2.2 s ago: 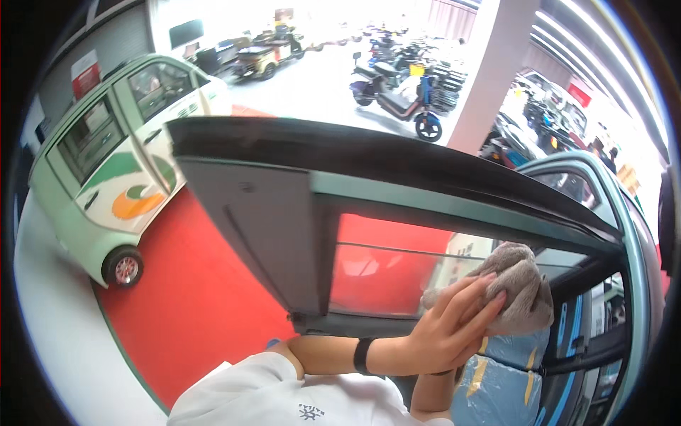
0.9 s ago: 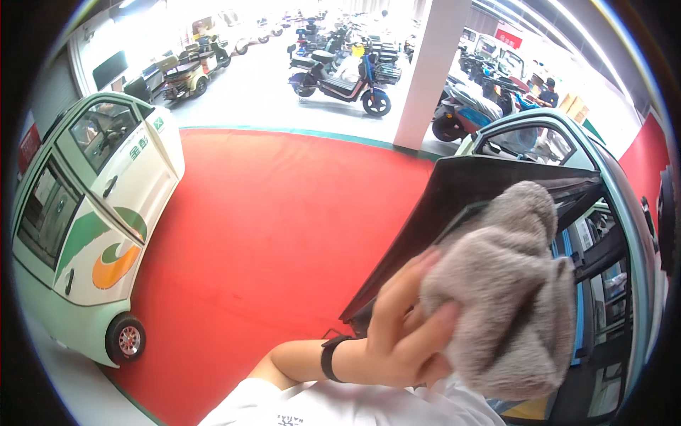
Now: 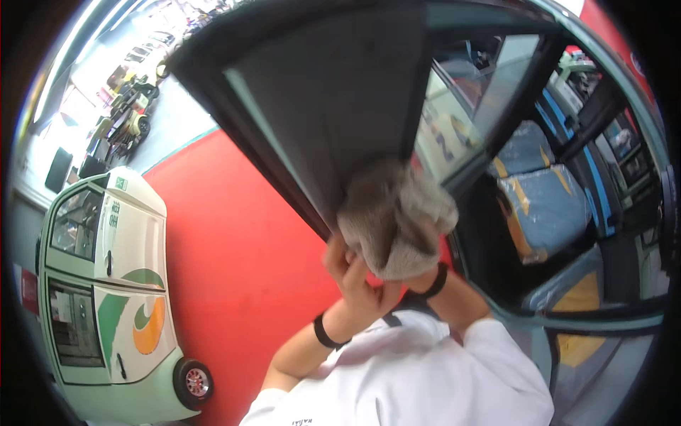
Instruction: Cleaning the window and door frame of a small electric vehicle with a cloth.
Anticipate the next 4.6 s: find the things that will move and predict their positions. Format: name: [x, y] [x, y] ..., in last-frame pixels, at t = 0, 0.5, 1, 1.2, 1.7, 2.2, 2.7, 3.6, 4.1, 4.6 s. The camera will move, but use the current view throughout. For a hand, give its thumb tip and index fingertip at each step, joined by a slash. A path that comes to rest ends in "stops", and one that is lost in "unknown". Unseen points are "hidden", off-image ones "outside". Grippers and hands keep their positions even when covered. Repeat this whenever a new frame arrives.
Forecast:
gray cleaning cloth: [394, 220] [367, 260] [373, 254] [389, 240] [465, 178] [466, 180] [428, 191] [429, 207] [446, 166] [436, 158]
left hand: [393, 264]/[375, 243] [368, 289]/[361, 274] [378, 280]/[370, 263] [392, 267]/[383, 246] [470, 193]/[464, 173] [479, 187]/[473, 173] [445, 231]/[427, 196] [432, 261]/[432, 227] [454, 243]/[447, 198] [444, 247]/[409, 192]
right hand: [371, 255]/[378, 230] [351, 278]/[358, 252] [366, 273]/[371, 246] [381, 260]/[389, 230] [454, 194]/[464, 179] [461, 189]/[468, 181] [404, 222]/[428, 188] [395, 242]/[412, 215] [401, 222]/[423, 193] [394, 197]/[444, 146]

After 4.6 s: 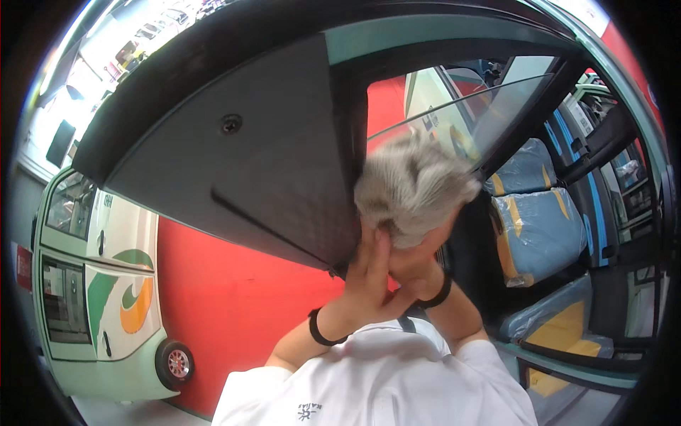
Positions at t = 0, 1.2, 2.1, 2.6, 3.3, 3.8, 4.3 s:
gray cleaning cloth: [413, 189] [486, 123] [393, 234] [416, 212] [471, 183] [365, 251] [454, 188]
left hand: [410, 281]/[375, 224] [488, 186]/[471, 141] [420, 260]/[417, 241] [430, 245]/[427, 230] [462, 225]/[469, 193] [382, 287]/[373, 265] [469, 230]/[459, 202]
right hand: [359, 226]/[422, 177] [484, 151]/[492, 102] [376, 271]/[366, 244] [413, 221]/[416, 208] [437, 194]/[434, 184] [359, 274]/[360, 252] [458, 203]/[452, 184]

